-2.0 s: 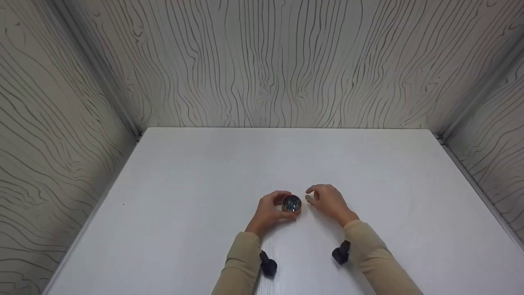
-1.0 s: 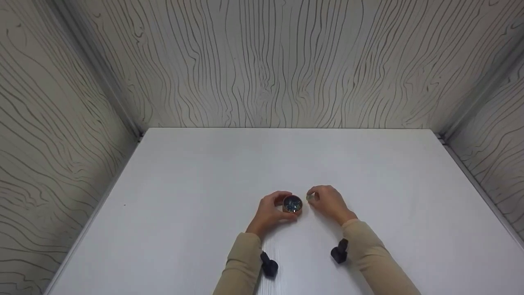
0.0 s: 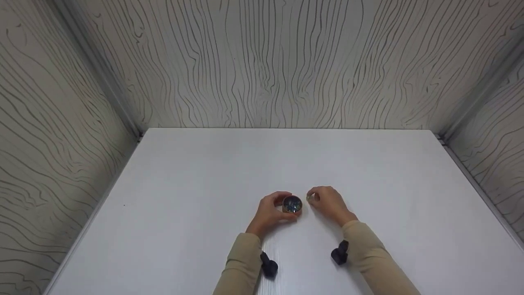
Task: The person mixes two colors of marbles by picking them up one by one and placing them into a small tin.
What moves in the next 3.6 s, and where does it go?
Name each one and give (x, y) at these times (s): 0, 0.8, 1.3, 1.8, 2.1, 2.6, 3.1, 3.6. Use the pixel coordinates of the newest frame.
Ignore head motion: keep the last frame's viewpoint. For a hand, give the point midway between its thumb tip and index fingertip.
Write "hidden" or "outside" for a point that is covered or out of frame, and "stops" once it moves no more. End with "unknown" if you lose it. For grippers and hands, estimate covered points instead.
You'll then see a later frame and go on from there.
yellow-green glass marble: (310, 197) (309, 201) (305, 200) (299, 200) (297, 200) (297, 202) hidden hidden
right hand: (315, 205) (316, 207) (311, 207) (305, 208) stops

